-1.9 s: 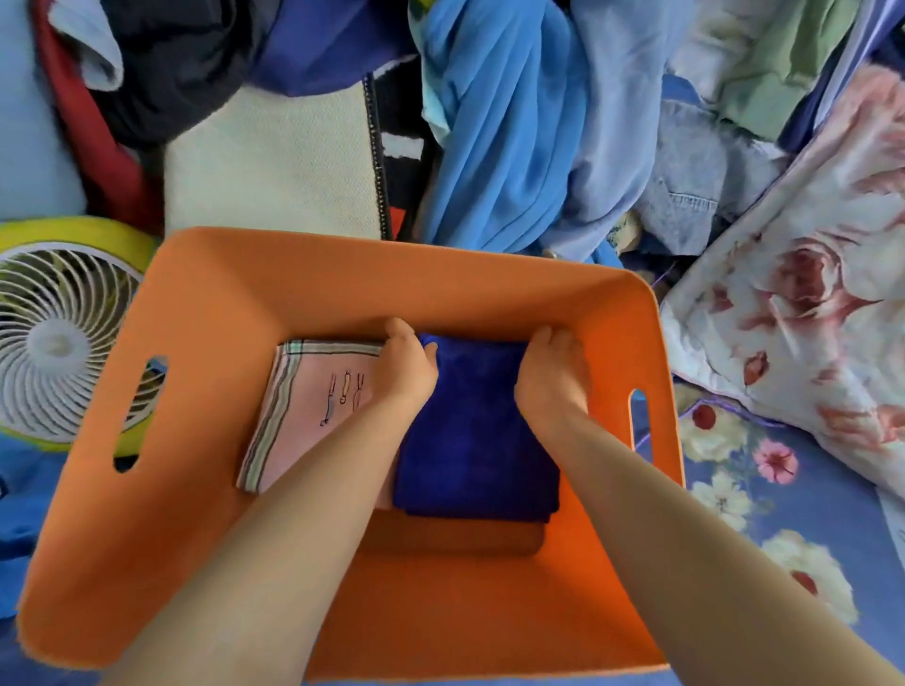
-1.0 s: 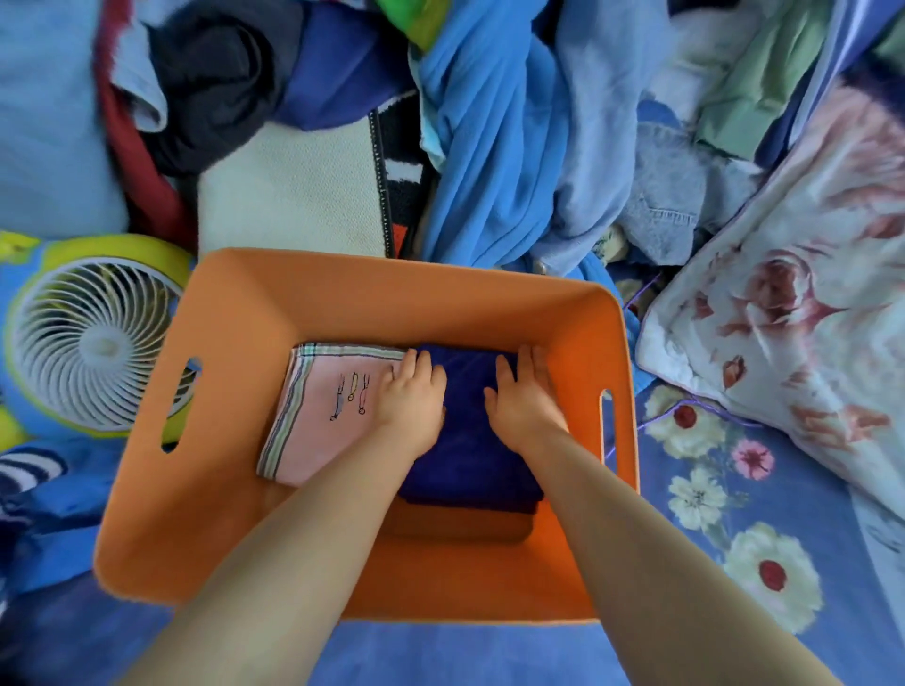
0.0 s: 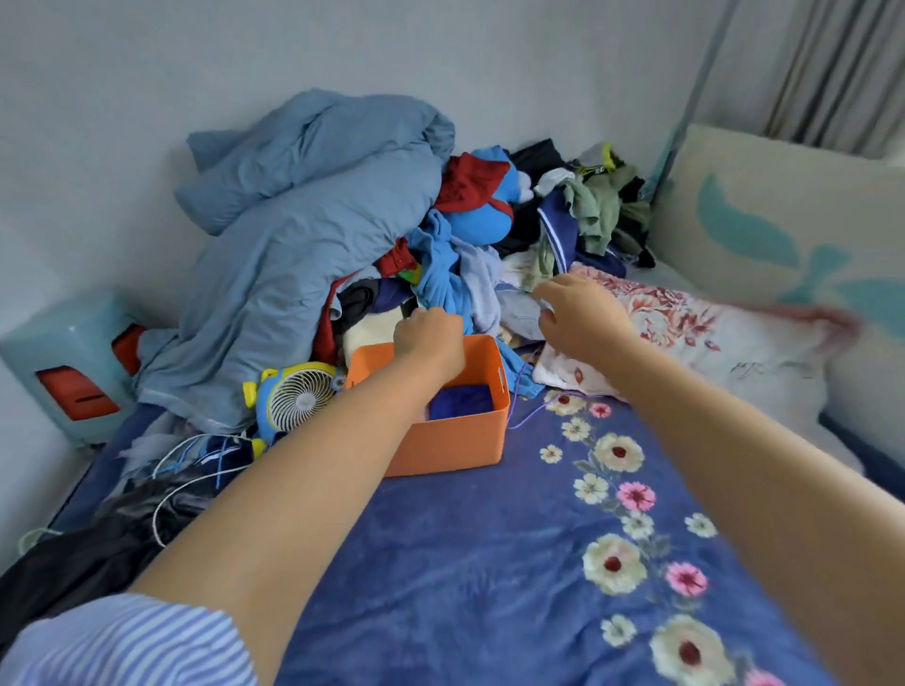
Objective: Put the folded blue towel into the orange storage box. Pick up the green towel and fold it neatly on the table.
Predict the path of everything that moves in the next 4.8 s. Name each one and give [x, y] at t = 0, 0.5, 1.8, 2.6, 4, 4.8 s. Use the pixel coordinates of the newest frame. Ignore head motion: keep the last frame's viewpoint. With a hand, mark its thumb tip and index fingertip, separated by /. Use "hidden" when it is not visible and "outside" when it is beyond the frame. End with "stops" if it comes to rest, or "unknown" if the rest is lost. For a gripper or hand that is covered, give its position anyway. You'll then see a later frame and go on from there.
left hand: [445, 334]/[445, 323] outside unknown
right hand: [548, 303]/[538, 291] outside unknown

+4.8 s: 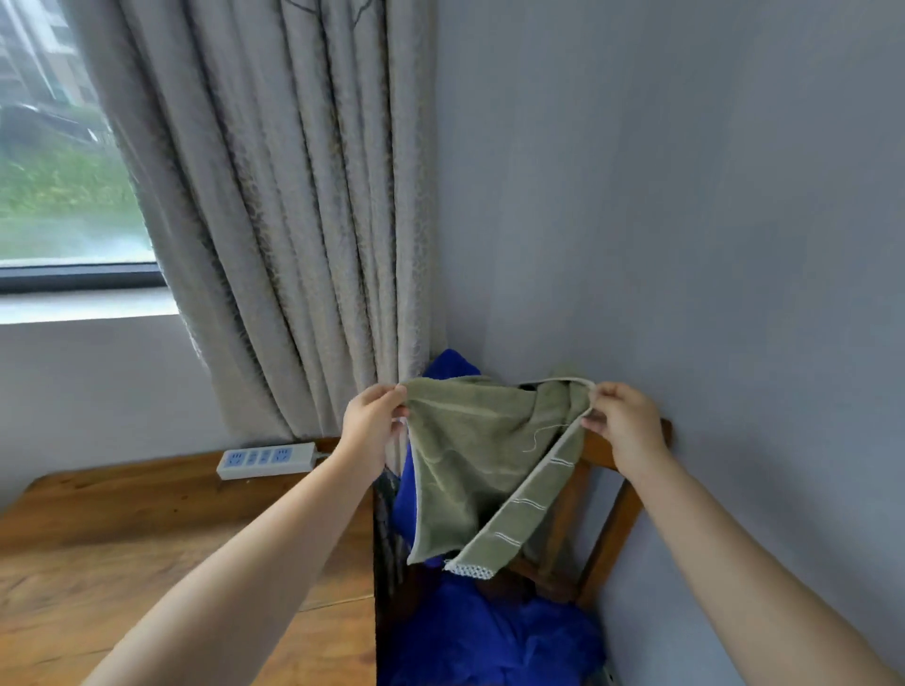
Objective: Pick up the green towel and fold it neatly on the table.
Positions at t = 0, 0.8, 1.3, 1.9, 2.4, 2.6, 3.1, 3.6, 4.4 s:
green striped towel: [488, 460] outside [4, 584] [4, 583] outside outside outside outside outside
left hand: [403, 389]/[410, 392] outside outside outside outside outside outside outside outside
right hand: [591, 396]/[592, 396] [205, 552]/[179, 569] [45, 390]/[16, 390] [65, 546]/[29, 559] outside outside outside [89, 673]/[83, 685] [167, 582]/[180, 577]

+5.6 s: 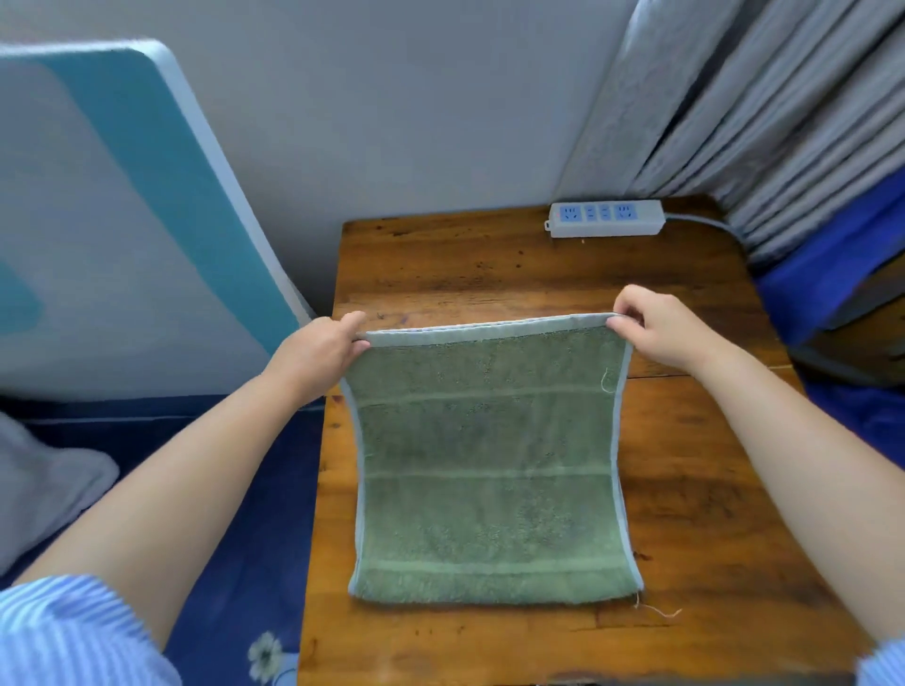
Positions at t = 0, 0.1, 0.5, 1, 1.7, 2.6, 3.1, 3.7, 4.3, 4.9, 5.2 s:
green striped towel: [489, 460] [493, 462] [534, 444] [522, 469] [499, 271] [485, 462] [484, 471] [487, 493] [487, 493] [484, 492] [486, 502]
left hand: [365, 332]/[351, 335] [355, 379]/[342, 374] [244, 338]/[228, 330] [211, 371]/[242, 326] [185, 270]/[207, 221] [352, 629]/[367, 615] [372, 616]/[367, 623] [449, 384]/[446, 354] [411, 361]/[399, 335] [395, 365]/[395, 351] [372, 421]/[378, 412]
right hand: [605, 317]/[616, 323] [628, 321]/[635, 326] outside outside [832, 176]/[782, 164] outside/[637, 662] [615, 630]/[614, 618] [486, 384]/[480, 351] [548, 358]/[553, 332] [575, 354]/[574, 352] [600, 386]/[590, 382]

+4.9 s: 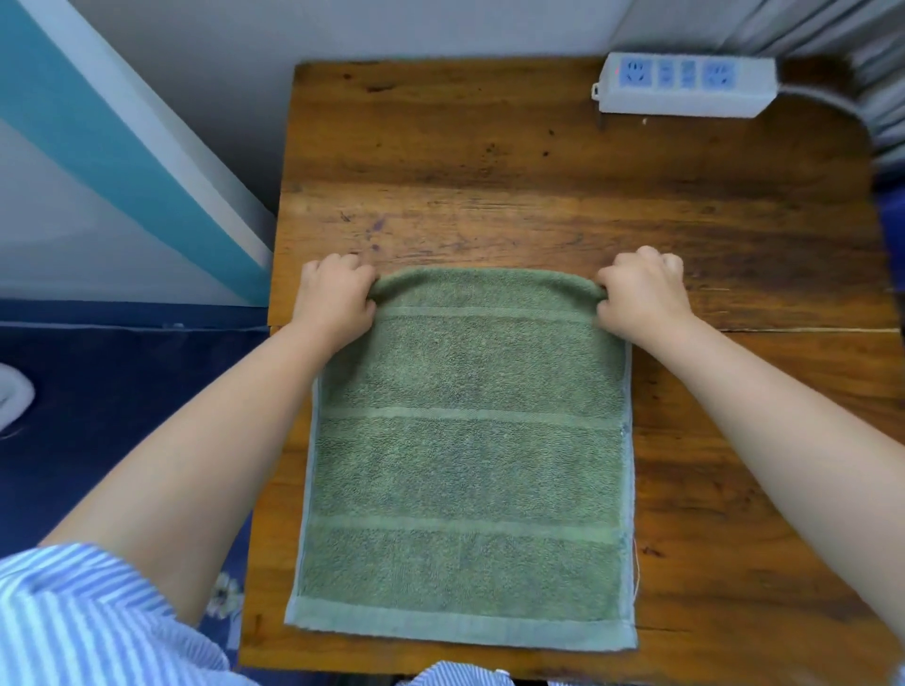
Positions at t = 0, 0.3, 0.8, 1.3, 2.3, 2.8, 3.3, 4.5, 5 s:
green striped towel: [471, 450] [473, 466] [466, 524] [472, 502] [463, 524] [463, 524] [463, 524] [626, 551] [700, 556]
left hand: [364, 290]/[366, 270] [329, 369]/[337, 356] [283, 604]/[295, 593] [278, 653]/[308, 642] [398, 531]/[399, 481] [362, 482]/[350, 431] [389, 522]/[397, 478] [743, 404]/[749, 392] [686, 502]/[683, 485]
right hand: [613, 295]/[610, 290] [644, 348]/[630, 339] [654, 638]/[638, 596] [645, 682]/[633, 668] [486, 556]/[483, 504] [537, 528]/[552, 447] [607, 599]/[647, 549] [833, 540]/[848, 536] [880, 644]/[872, 627]

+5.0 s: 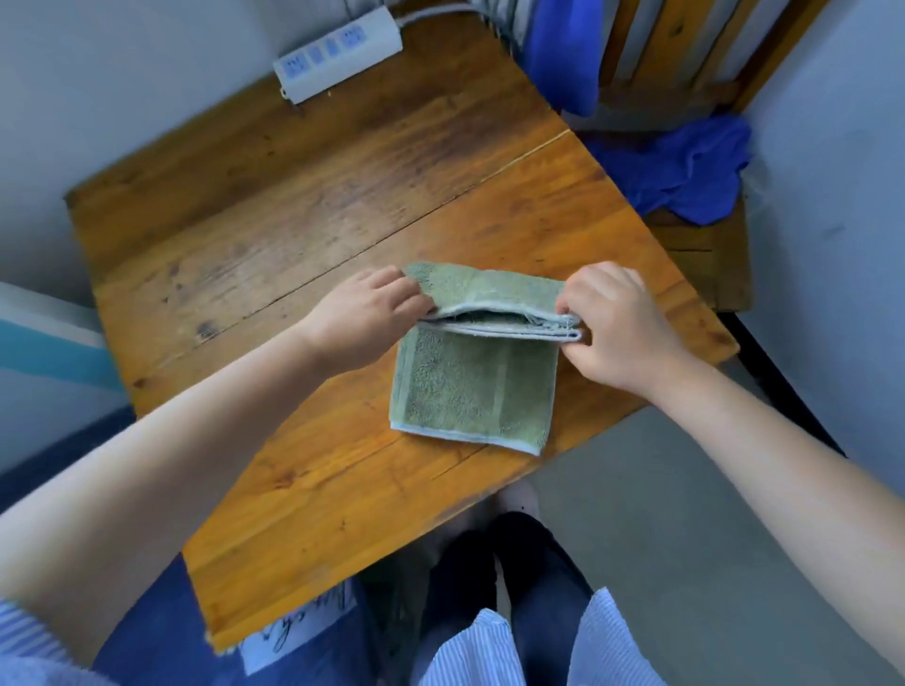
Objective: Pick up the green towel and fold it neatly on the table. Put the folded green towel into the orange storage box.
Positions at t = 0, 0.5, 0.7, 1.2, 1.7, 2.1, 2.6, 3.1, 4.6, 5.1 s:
green striped towel: [484, 354] [475, 365] [474, 366] [474, 373] [474, 373] [466, 375] [477, 370] [464, 402] hidden hidden
left hand: [410, 312]/[417, 306] [399, 414]/[402, 410] [391, 429]/[400, 415] [446, 325]/[431, 288] [435, 337]/[401, 300] [410, 407]/[384, 420] [406, 414]/[379, 421] [390, 463]/[381, 461] unknown
right hand: [567, 324]/[564, 318] [550, 431]/[532, 425] [549, 447]/[526, 434] [492, 336]/[491, 297] [529, 338]/[554, 294] [436, 317]/[426, 284] [412, 327]/[408, 305] [401, 354]/[379, 334] unknown

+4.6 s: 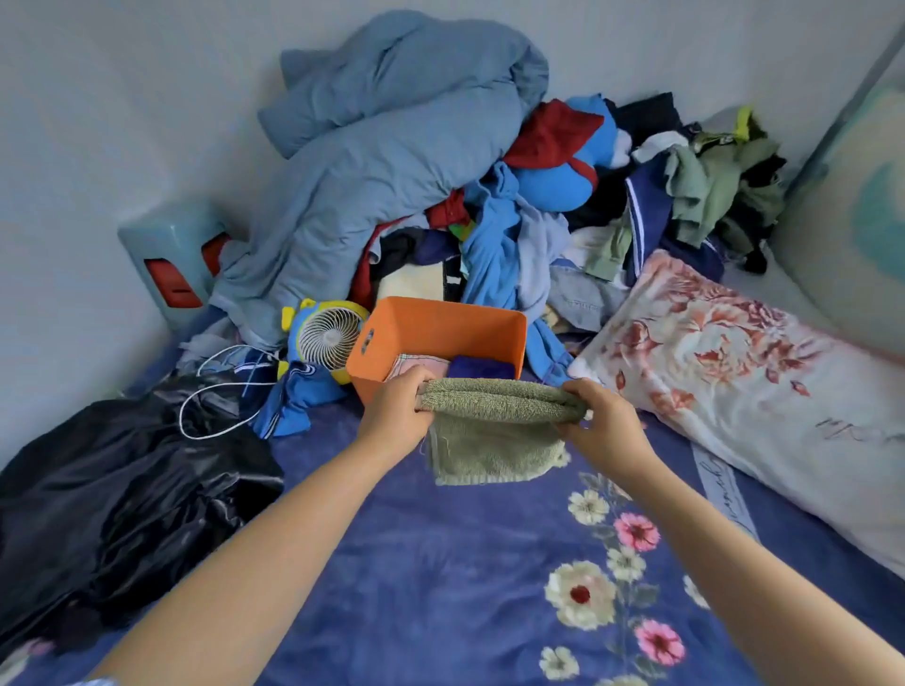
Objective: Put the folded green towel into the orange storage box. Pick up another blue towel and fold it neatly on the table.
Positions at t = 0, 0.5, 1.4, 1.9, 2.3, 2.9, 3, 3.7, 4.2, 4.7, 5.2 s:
green striped towel: [498, 424] [407, 298] [415, 363] [413, 367] [413, 367] [413, 367] [413, 367] [413, 367] hidden hidden hidden
left hand: [429, 406]/[437, 387] [383, 307]/[381, 290] [400, 340]/[387, 339] [417, 366]/[416, 369] [419, 370]/[417, 356] [405, 307]/[407, 307] [406, 293]/[407, 289] [586, 396]/[609, 371] unknown
right hand: [562, 425]/[557, 396] [459, 313]/[457, 302] [441, 351]/[458, 354] [434, 370]/[436, 373] [429, 374]/[436, 360] [439, 309]/[440, 299] [444, 289]/[445, 271] [792, 529]/[845, 453] unknown

